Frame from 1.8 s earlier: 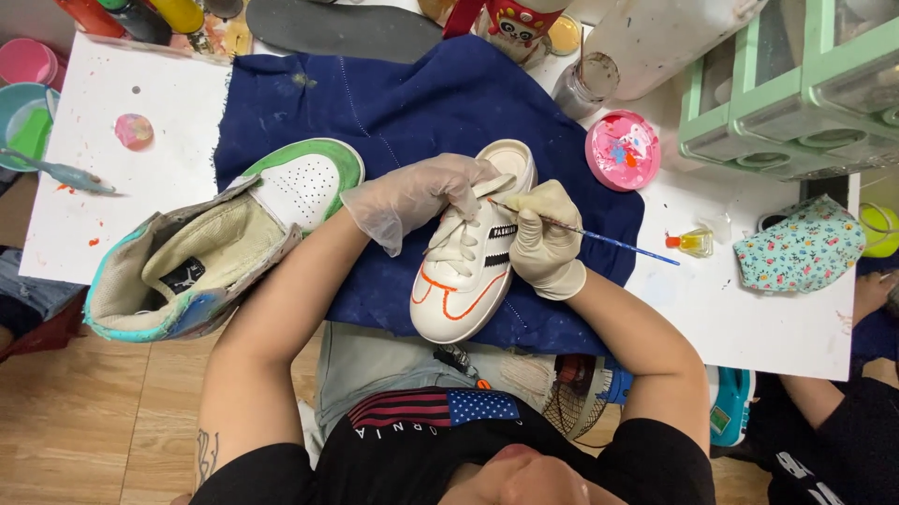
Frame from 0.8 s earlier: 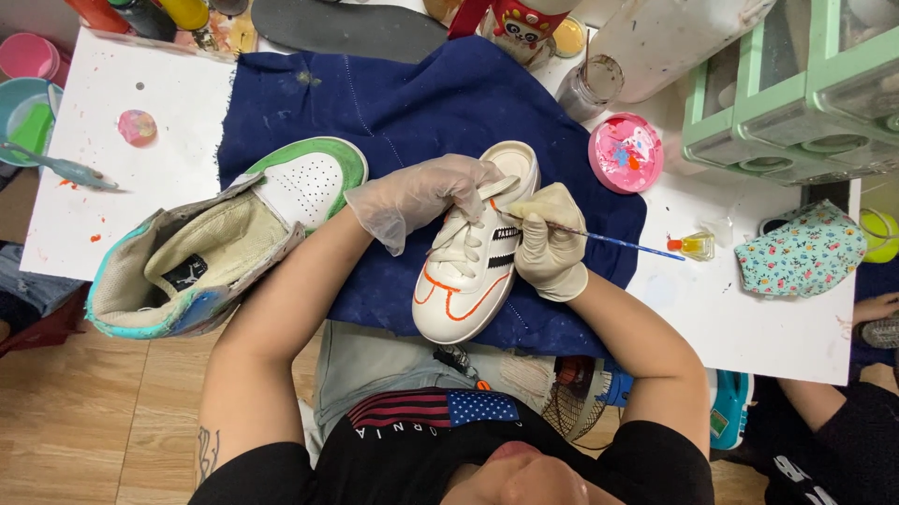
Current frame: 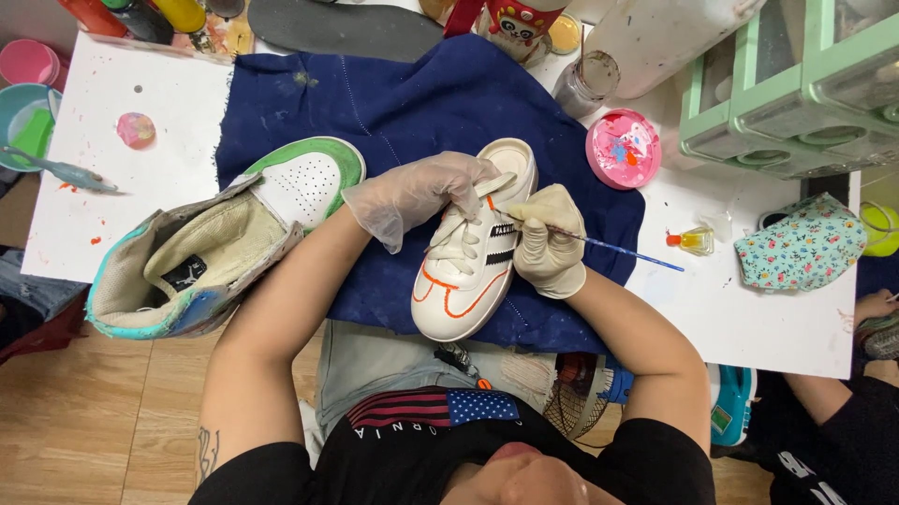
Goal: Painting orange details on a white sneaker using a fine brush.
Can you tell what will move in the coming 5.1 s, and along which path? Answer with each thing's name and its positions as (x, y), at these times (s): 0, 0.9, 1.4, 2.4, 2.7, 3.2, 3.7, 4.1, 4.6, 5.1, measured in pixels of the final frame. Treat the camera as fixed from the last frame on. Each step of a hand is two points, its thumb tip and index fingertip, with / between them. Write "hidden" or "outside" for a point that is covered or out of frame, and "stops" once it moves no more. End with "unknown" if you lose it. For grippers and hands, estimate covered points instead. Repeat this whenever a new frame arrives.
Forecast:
fine blue paintbrush: (587, 240) (581, 236) (584, 238) (704, 203) (682, 170) (712, 190) (609, 228) (585, 241) (586, 235) (579, 230)
left hand: (499, 203)/(501, 202) (493, 215)/(491, 212) (486, 221)/(484, 208) (509, 193)/(515, 203) (521, 205)/(521, 222) (516, 211)/(501, 214) (514, 188)/(495, 210) (506, 195)/(492, 209) stops
right hand: (529, 218)/(513, 207) (516, 217)/(510, 211) (525, 219)/(511, 214) (676, 163)/(666, 176) (652, 152)/(653, 165) (676, 158)/(662, 171) (549, 230)/(515, 228) (526, 242)/(494, 240) (531, 233)/(502, 225) (527, 226)/(501, 219)

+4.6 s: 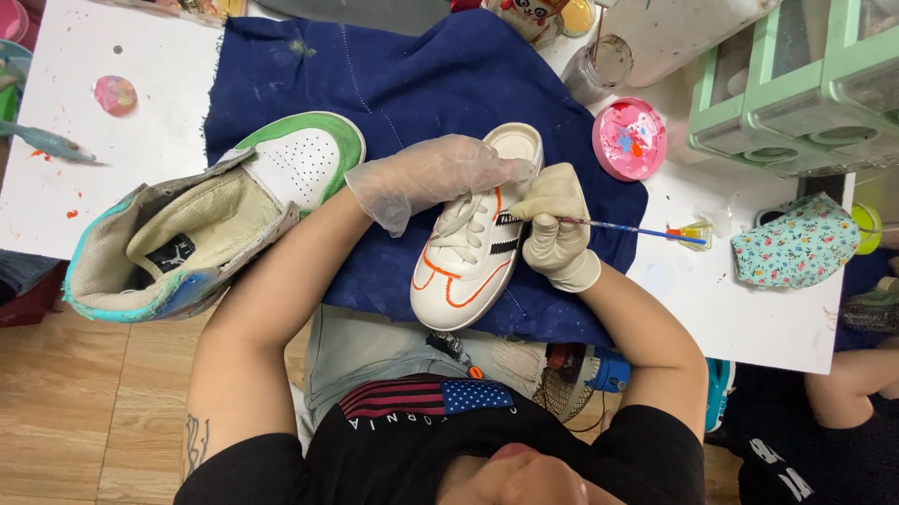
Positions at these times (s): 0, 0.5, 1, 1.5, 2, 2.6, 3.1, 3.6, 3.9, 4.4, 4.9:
white sneaker with black stripes and orange lines: (475, 230) (475, 229) (475, 229) (477, 228) (492, 234) (495, 237) (479, 223) (450, 258) (447, 261) (501, 234) (495, 236)
fine blue paintbrush: (601, 226) (595, 220) (596, 231) (705, 253) (697, 163) (686, 162) (685, 161) (666, 163) (672, 157) (716, 190) (698, 175)
left hand: (518, 177)/(501, 194) (516, 175)/(504, 193) (518, 173)/(503, 191) (520, 163)/(506, 179) (528, 195)/(505, 202) (540, 195)/(505, 209) (505, 159)/(505, 162) (493, 169)/(447, 198) (479, 172)/(452, 209) (553, 168)/(530, 185) (545, 175)/(517, 189)
right hand: (545, 221)/(512, 212) (542, 214)/(513, 206) (539, 218)/(514, 205) (657, 218)/(612, 188) (670, 142)/(671, 156) (661, 145)/(666, 156) (658, 141)/(666, 155) (636, 140)/(644, 153) (653, 137)/(661, 148) (693, 165)/(701, 168) (669, 157)/(673, 166)

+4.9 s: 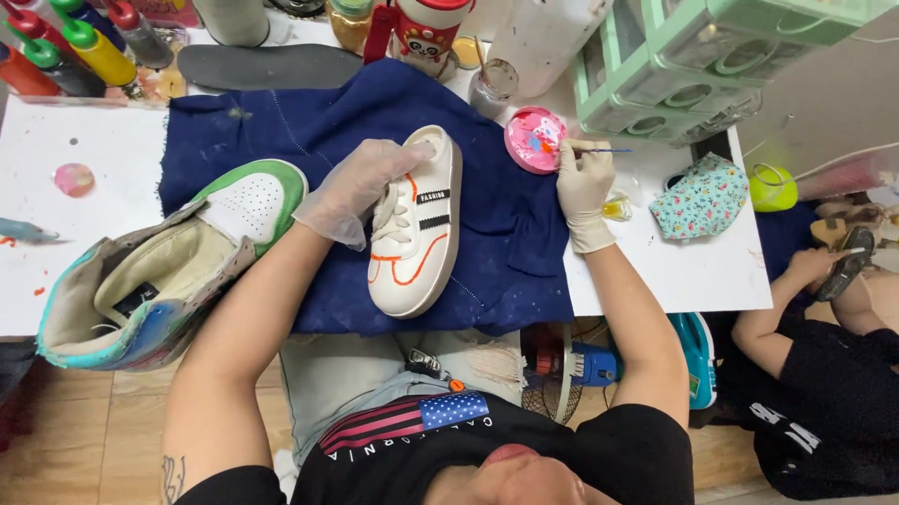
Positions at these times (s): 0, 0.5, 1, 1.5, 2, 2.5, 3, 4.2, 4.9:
fine blue paintbrush: (590, 150) (592, 150) (586, 178) (497, 137) (478, 144) (470, 155) (477, 152) (472, 163) (462, 183)
left hand: (442, 161)/(426, 182) (432, 156)/(419, 173) (435, 158)/(427, 179) (433, 156)/(426, 179) (432, 149)/(428, 184) (425, 149)/(434, 184) (423, 165)/(438, 182) stops
right hand: (563, 141)/(568, 147) (564, 136)/(568, 147) (552, 153)/(530, 165) (449, 167)/(436, 180) (429, 181)/(421, 193) (420, 184)/(416, 196) (429, 181)/(424, 189) (424, 193)/(422, 199) (418, 213)/(420, 217)

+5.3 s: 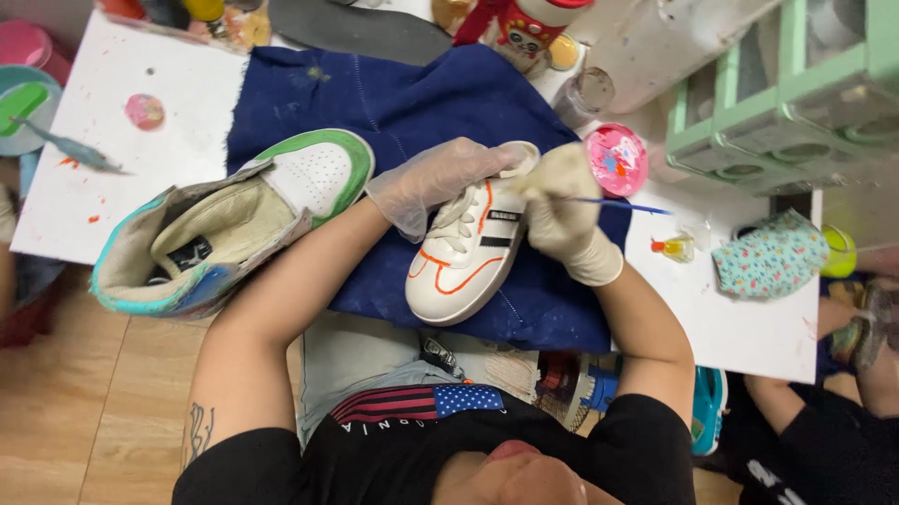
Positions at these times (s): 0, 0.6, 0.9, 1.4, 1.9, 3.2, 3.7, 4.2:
white sneaker with black stripes and orange lines: (469, 236) (488, 239) (491, 237) (491, 236) (489, 238) (477, 236) stops
fine blue paintbrush: (587, 201) (694, 221) (692, 199) (688, 188) (678, 186) (587, 216) (572, 219) (575, 220)
left hand: (511, 165)/(512, 189) (521, 181)/(517, 204) (519, 186)/(518, 206) (519, 182)/(520, 203) (517, 177)/(523, 196) (544, 169)/(522, 201) stops
right hand: (514, 197)/(517, 187) (669, 183)/(665, 191) (665, 171)/(661, 183) (659, 169)/(651, 181) (646, 165)/(649, 173) (528, 230)/(512, 233) (510, 234)/(500, 237) (519, 227)/(507, 228)

